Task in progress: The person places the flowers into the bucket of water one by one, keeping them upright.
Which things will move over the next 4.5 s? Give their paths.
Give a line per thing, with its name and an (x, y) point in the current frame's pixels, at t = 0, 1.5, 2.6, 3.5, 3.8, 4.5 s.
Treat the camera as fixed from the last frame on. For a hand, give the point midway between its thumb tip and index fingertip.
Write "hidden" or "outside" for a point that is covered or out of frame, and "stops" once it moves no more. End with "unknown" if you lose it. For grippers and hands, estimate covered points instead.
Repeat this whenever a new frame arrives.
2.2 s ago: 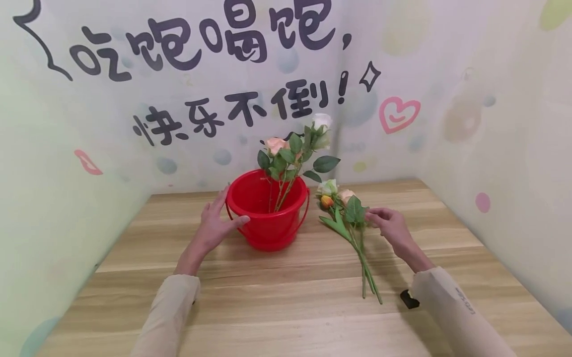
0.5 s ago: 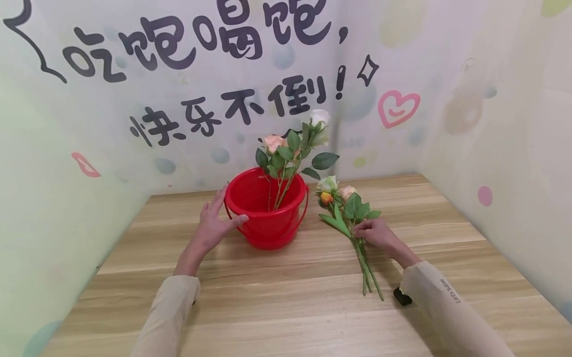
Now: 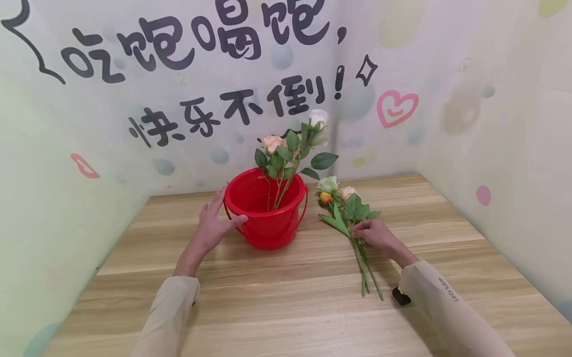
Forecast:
pale green rose: (351, 227) (356, 216) (360, 195) (346, 157) (335, 149) (320, 147)
right hand: (351, 234) (357, 222) (358, 202) (340, 170) (328, 158) (312, 158)

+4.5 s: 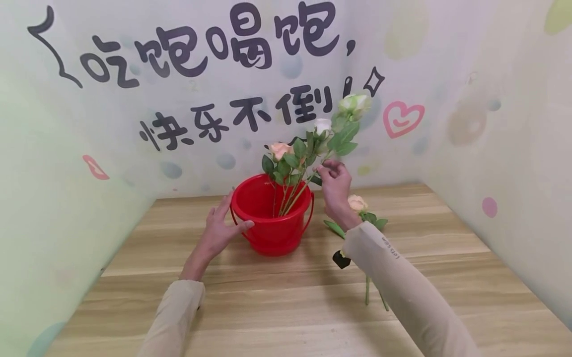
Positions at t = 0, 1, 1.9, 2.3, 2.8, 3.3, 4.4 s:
pale green rose: (327, 155) (310, 159) (317, 171) stops
right hand: (319, 165) (305, 179) (339, 192) (365, 207) (374, 227) (371, 237) (366, 243)

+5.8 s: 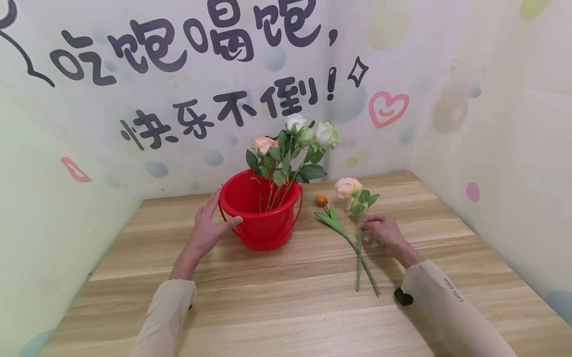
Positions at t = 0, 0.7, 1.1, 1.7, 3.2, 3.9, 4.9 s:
peach rose: (360, 225) (363, 206) (360, 192) (357, 174) (322, 146) (302, 156) (290, 173)
right hand: (359, 224) (361, 204) (357, 192) (355, 178) (319, 145) (302, 161) (340, 199)

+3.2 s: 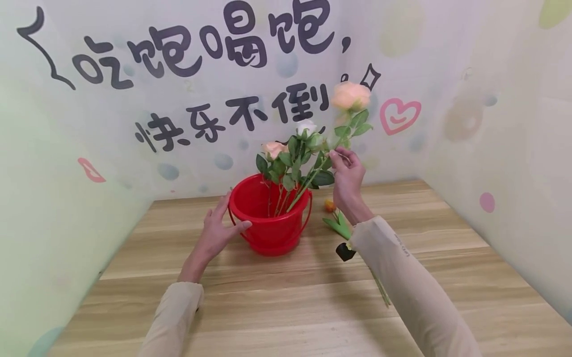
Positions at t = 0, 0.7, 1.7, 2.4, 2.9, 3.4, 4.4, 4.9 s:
peach rose: (333, 152) (313, 161) (299, 178) stops
orange-yellow tulip: (349, 238) (349, 238) (349, 238) (349, 238) (362, 246) (362, 246) (369, 230) (372, 213)
right hand: (330, 150) (312, 166) (350, 205) (361, 244) (357, 250) (358, 249) (364, 229) (366, 215)

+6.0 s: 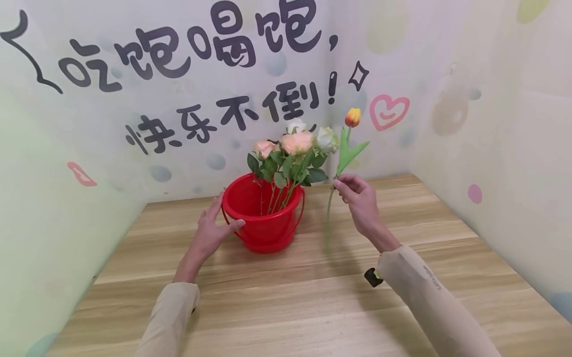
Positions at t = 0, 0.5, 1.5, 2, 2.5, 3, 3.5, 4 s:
orange-yellow tulip: (336, 178) (319, 160) (315, 152) (303, 165) (298, 170) (294, 175) (286, 185) (287, 185)
right hand: (334, 181) (318, 163) (313, 153) (299, 170) (296, 175) (291, 179) (292, 189) (319, 193)

